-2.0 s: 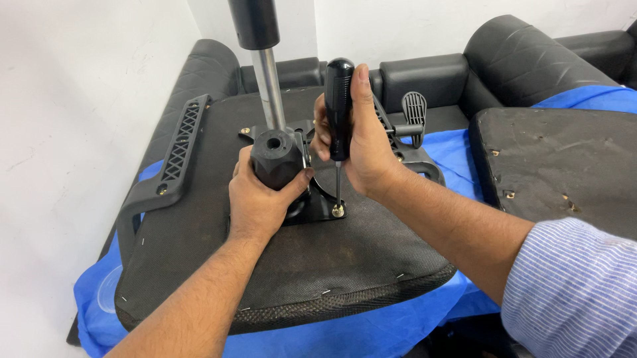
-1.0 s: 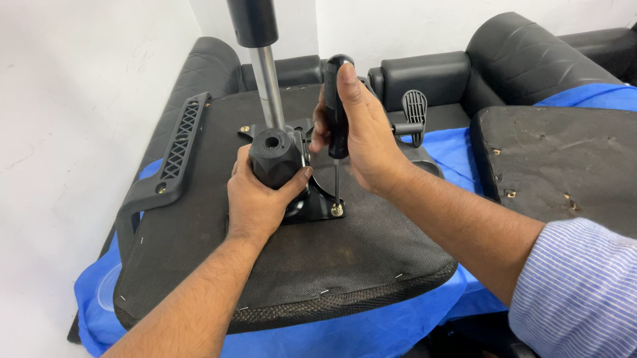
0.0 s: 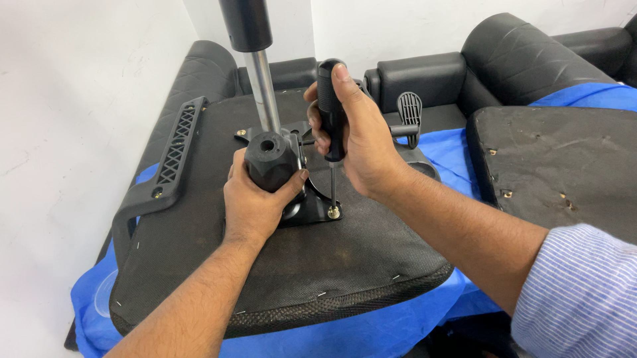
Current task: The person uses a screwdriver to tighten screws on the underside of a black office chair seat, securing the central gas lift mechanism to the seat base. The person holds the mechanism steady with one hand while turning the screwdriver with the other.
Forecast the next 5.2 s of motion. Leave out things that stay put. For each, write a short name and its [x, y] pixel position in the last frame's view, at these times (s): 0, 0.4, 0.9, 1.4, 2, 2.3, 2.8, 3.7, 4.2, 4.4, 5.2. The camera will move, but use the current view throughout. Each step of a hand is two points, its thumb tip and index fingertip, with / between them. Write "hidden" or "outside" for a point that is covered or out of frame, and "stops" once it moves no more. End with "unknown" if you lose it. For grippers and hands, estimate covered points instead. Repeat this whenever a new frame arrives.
right hand: [345, 65]/[311, 105] [355, 46]/[323, 106] [348, 54]/[312, 118] [336, 56]/[312, 106] [333, 60]/[308, 107] [343, 50]/[310, 119] [337, 53]/[308, 105] [343, 51]/[313, 120] [344, 50]/[313, 113] [346, 54]/[315, 117] [343, 54]/[322, 104]

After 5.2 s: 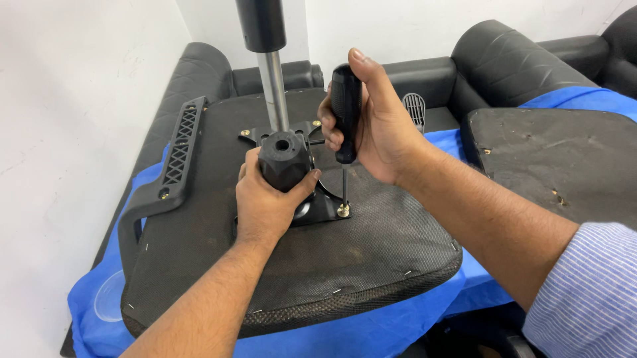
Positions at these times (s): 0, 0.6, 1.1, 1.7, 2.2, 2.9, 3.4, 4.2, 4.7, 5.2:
right hand: [360, 54]/[335, 106] [355, 58]/[327, 109] [349, 46]/[318, 104] [348, 46]/[324, 100] [360, 41]/[326, 100] [360, 46]/[328, 102] [365, 46]/[323, 104] [353, 40]/[324, 97] [358, 48]/[321, 102] [366, 43]/[325, 104]

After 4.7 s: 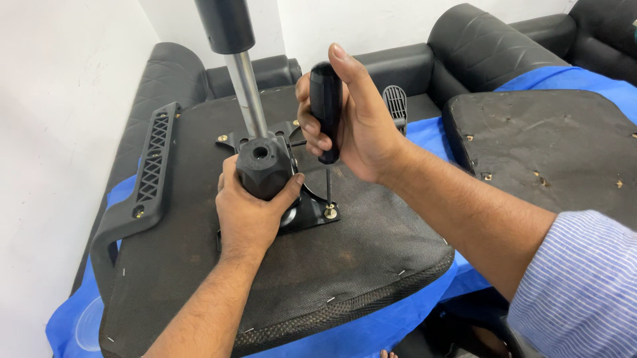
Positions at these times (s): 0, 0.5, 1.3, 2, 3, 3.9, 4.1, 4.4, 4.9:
brass screw: [330, 209] [328, 208] [326, 209] [325, 209] [322, 212] [323, 214] [323, 219] [323, 223] [326, 227]
right hand: [342, 50]/[305, 107] [350, 44]/[310, 109] [328, 48]/[300, 106] [330, 51]/[304, 103] [337, 38]/[300, 111] [326, 54]/[296, 105] [325, 50]/[296, 115] [320, 48]/[294, 112] [335, 52]/[305, 119]

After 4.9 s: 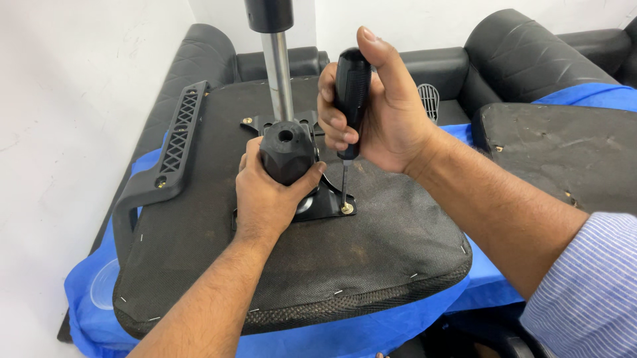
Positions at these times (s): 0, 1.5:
black-handled screwdriver: [350, 123] [332, 147]
left hand: [324, 168]/[281, 144] [334, 181]/[287, 166]
right hand: [373, 33]/[333, 101] [344, 159]/[348, 144]

